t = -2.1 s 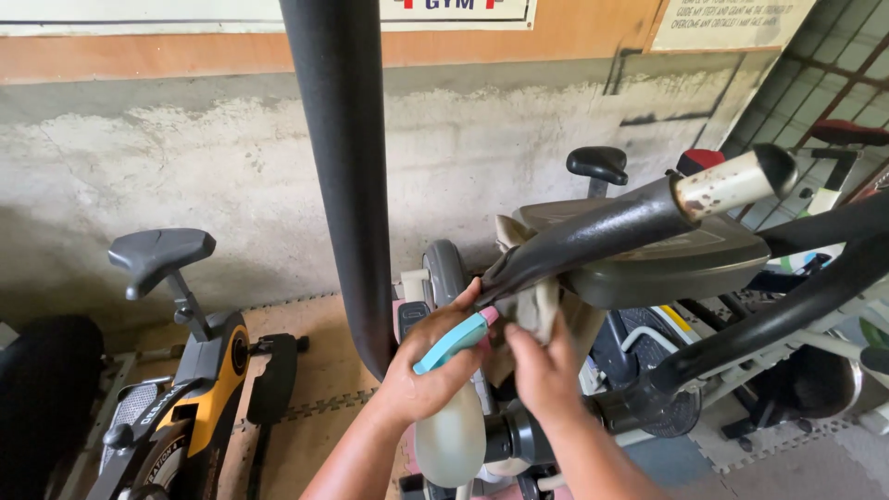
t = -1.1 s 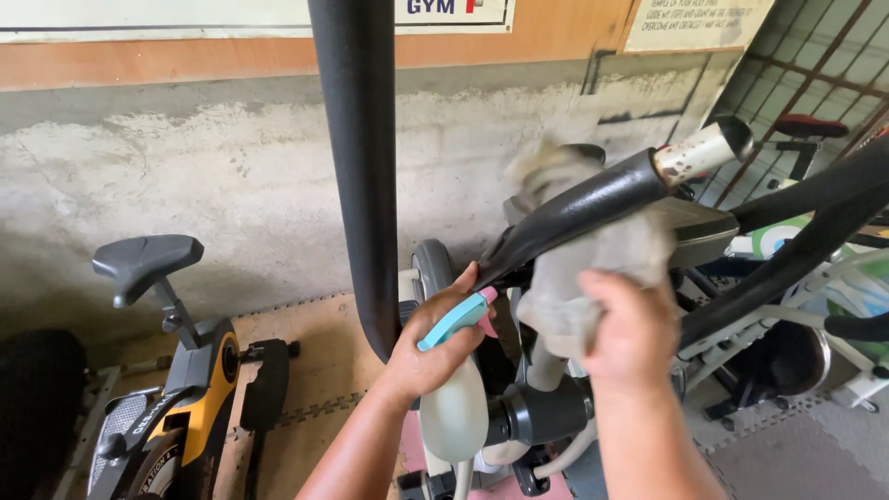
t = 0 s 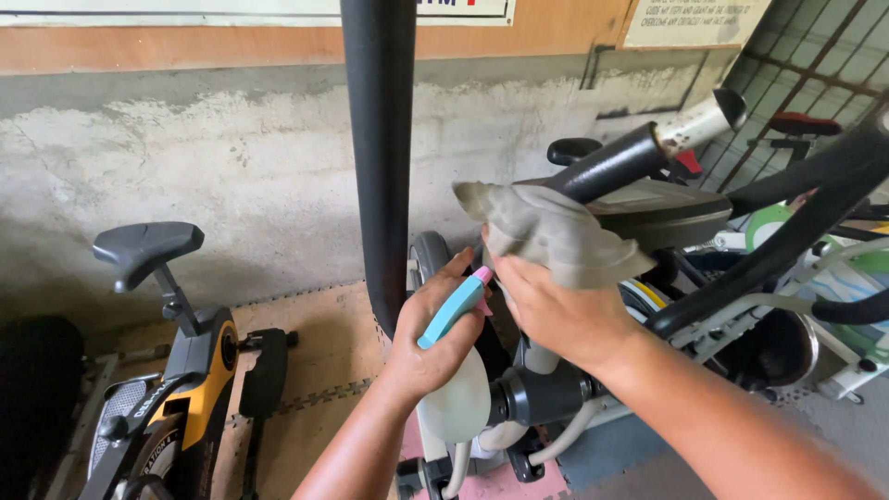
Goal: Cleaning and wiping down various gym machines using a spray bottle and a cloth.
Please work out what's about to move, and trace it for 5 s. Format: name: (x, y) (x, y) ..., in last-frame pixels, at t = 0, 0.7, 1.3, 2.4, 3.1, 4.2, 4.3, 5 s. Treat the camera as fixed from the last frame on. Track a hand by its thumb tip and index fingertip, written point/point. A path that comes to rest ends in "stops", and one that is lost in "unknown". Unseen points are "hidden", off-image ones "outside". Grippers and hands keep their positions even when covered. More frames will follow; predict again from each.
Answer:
spray bottle with teal and pink trigger head: (454, 365) (441, 374) (441, 381) (444, 375) (454, 370) (459, 366) (459, 366) (436, 383)
grey-beige cleaning cloth: (553, 233) (527, 229) (492, 252) (530, 332) (560, 241) (471, 247) (470, 245) (718, 258)
left hand: (470, 323)/(482, 306) (455, 329)/(466, 319) (465, 333)/(475, 311) (468, 332)/(482, 306) (473, 331)/(488, 322) (473, 312)/(474, 255) (473, 312)/(471, 253) (463, 339)/(473, 323)
right hand: (507, 272)/(487, 236) (496, 271)/(483, 230) (474, 285)/(467, 254) (553, 330)/(545, 301) (594, 240)/(574, 194) (493, 270)/(485, 240) (487, 274)/(484, 239) (631, 319)/(698, 242)

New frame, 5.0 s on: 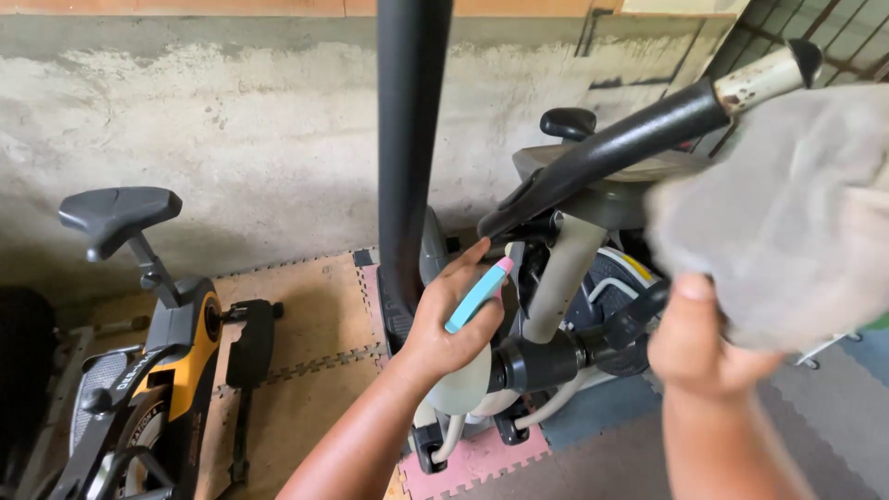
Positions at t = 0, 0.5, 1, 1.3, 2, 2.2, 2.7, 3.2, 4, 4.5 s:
spray bottle with teal and pink trigger head: (463, 347) (437, 371) (450, 382) (519, 379) (600, 380) (608, 380) (621, 377) (608, 372) (556, 357) (524, 353)
grey-beige cleaning cloth: (785, 215) (621, 172) (509, 265) (603, 332) (606, 244) (610, 268) (622, 259) (604, 254) (596, 260) (597, 234)
left hand: (490, 304)/(499, 289) (470, 328)/(484, 307) (481, 335)/(495, 324) (552, 324)/(562, 304) (625, 324)/(626, 300) (626, 330)/(626, 310) (638, 328)/(637, 311) (620, 323)/(613, 296) (578, 312)/(573, 299) (548, 313)/(546, 302)
right hand: (684, 278)/(763, 200) (540, 217)/(531, 164) (491, 309)/(492, 299) (646, 318)/(638, 288) (587, 254)/(632, 222) (589, 280)/(611, 260) (593, 277)/(611, 265) (583, 270)/(614, 242) (573, 279)/(578, 262) (574, 250)/(581, 232)

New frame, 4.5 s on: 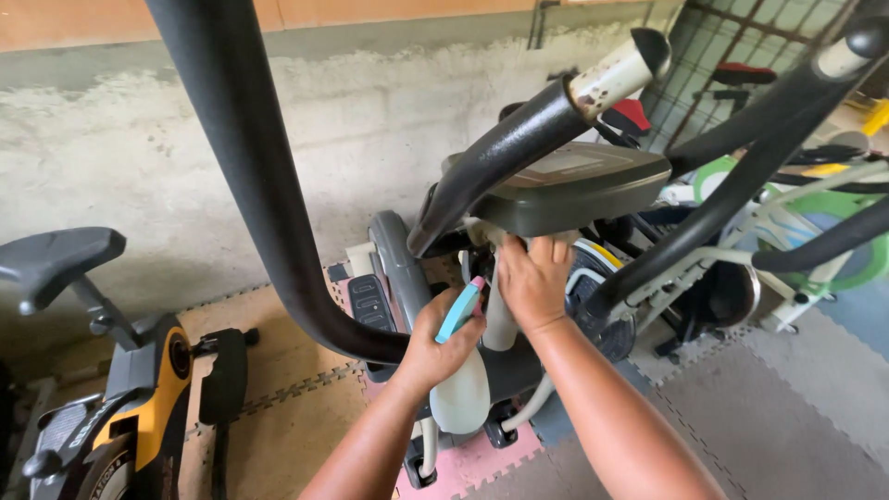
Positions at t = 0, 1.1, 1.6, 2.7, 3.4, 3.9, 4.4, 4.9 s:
spray bottle with teal and pink trigger head: (460, 364) (451, 382) (453, 383) (530, 359) (565, 350) (552, 337) (539, 338) (546, 329)
grey-beige cleaning cloth: (521, 236) (505, 270) (519, 360) (599, 240) (542, 250) (577, 239) (551, 279) (545, 258)
left hand: (480, 320)/(477, 310) (484, 340)/(485, 324) (490, 337)/(489, 323) (546, 307)/(540, 286) (574, 299)/(569, 286) (565, 290)/(557, 279) (556, 293)/(550, 277) (565, 285)/(559, 266)
right hand: (502, 254)/(505, 236) (503, 299)/(495, 277) (517, 381)/(503, 363) (541, 260)/(545, 233) (506, 217)/(499, 187) (524, 265)/(527, 239) (560, 275)/(550, 268) (557, 218)/(536, 208)

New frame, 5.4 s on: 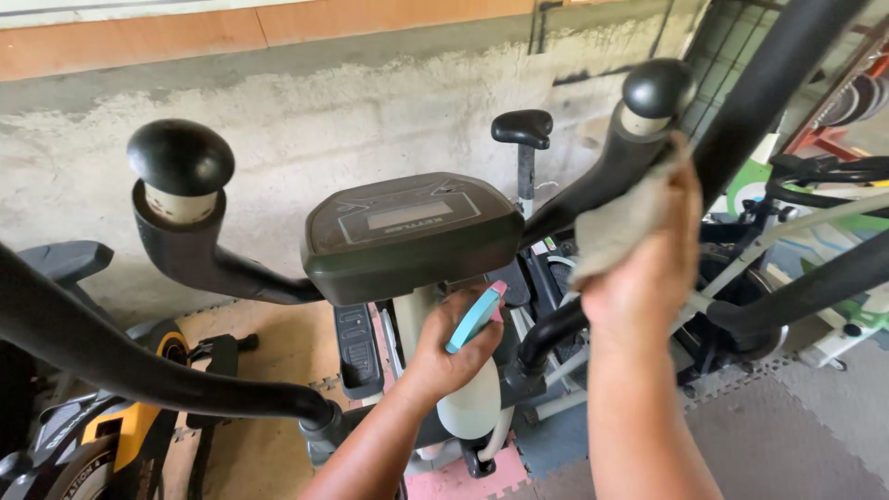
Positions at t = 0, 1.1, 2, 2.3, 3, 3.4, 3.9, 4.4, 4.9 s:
spray bottle with teal and pink trigger head: (469, 371) (479, 366) (465, 371) (442, 383) (473, 392) (532, 331) (567, 228) (572, 251) (492, 293)
grey-beige cleaning cloth: (622, 222) (591, 245) (619, 196) (547, 254) (523, 346) (794, 89) (624, 140) (645, 109) (641, 105)
left hand: (494, 325)/(495, 305) (504, 323)/(506, 304) (491, 324)/(495, 298) (464, 340)/(466, 312) (500, 344)/(501, 317) (562, 273)/(571, 248) (620, 155)/(654, 110) (601, 185)/(638, 169) (541, 229)/(561, 184)
right hand: (673, 193)/(665, 147) (535, 271)/(532, 261) (570, 237)/(550, 193) (493, 272)/(477, 244) (528, 332)/(514, 307) (769, 140)/(816, 58) (643, 137)/(628, 99) (648, 125)/(629, 100) (673, 118)/(641, 98)

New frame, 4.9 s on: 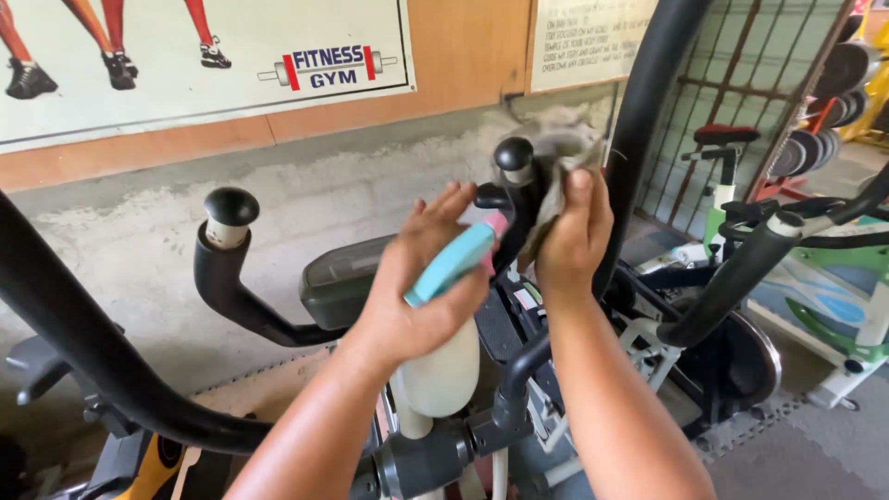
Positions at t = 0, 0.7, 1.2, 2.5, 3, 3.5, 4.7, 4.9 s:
spray bottle with teal and pink trigger head: (442, 331) (436, 347) (417, 354) (413, 370) (442, 359) (423, 382) (332, 429) (336, 421)
grey-beige cleaning cloth: (558, 174) (678, 117) (572, 182) hidden (602, 124) (617, 70) (451, 275) (424, 276)
left hand: (478, 274)/(489, 237) (479, 301)/(487, 268) (453, 316)/(469, 275) (453, 335)/(458, 306) (481, 305)/(487, 287) (455, 330)/(460, 302) (340, 388)/(349, 358) (339, 387)/(349, 353)
right hand: (583, 182)/(559, 169) (666, 182)/(732, 132) (545, 223)/(526, 186) (523, 327)/(528, 305) (611, 117)/(619, 64) (655, 85)/(636, 79) (464, 300)/(444, 275) (420, 309)/(397, 277)

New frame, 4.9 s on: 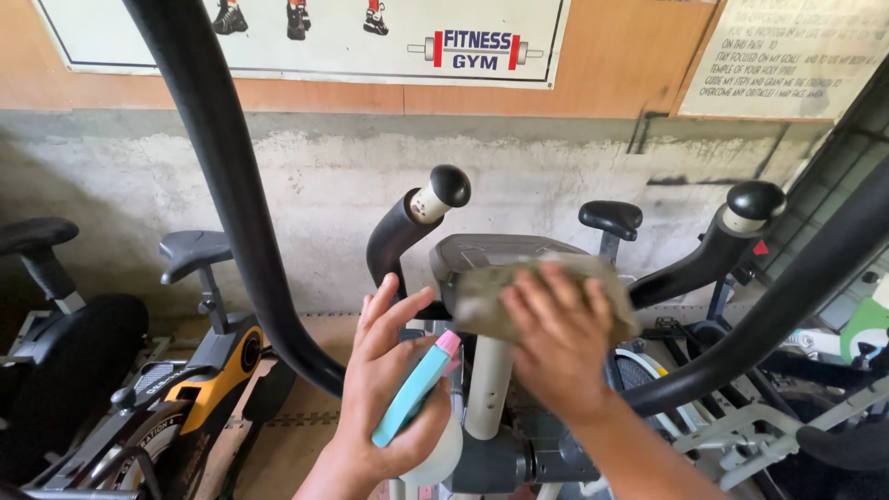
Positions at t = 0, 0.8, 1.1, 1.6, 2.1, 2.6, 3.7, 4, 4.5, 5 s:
spray bottle with teal and pink trigger head: (424, 421) (514, 402) (527, 390) (526, 385) (523, 387) (505, 412) (357, 429) (380, 436) (544, 455) (858, 388)
grey-beige cleaning cloth: (535, 296) (613, 292) (587, 274) (582, 248) (573, 261) (598, 247) (490, 289) (462, 299) (672, 343) outside
left hand: (433, 387)/(451, 359) (529, 365)/(545, 341) (543, 360)/(557, 324) (540, 359)/(554, 325) (543, 365)/(557, 325) (532, 376)/(547, 338) (382, 398)/(385, 371) (405, 410)/(410, 390) (576, 450)/(604, 421) outside
right hand: (520, 327)/(507, 290) (624, 315)/(630, 296) (601, 288)/(583, 249) (566, 283)/(574, 255) (593, 274)/(570, 237) (607, 266)/(573, 251) (448, 322)/(451, 293) (444, 334)/(436, 293) (738, 397)/(682, 327) outside

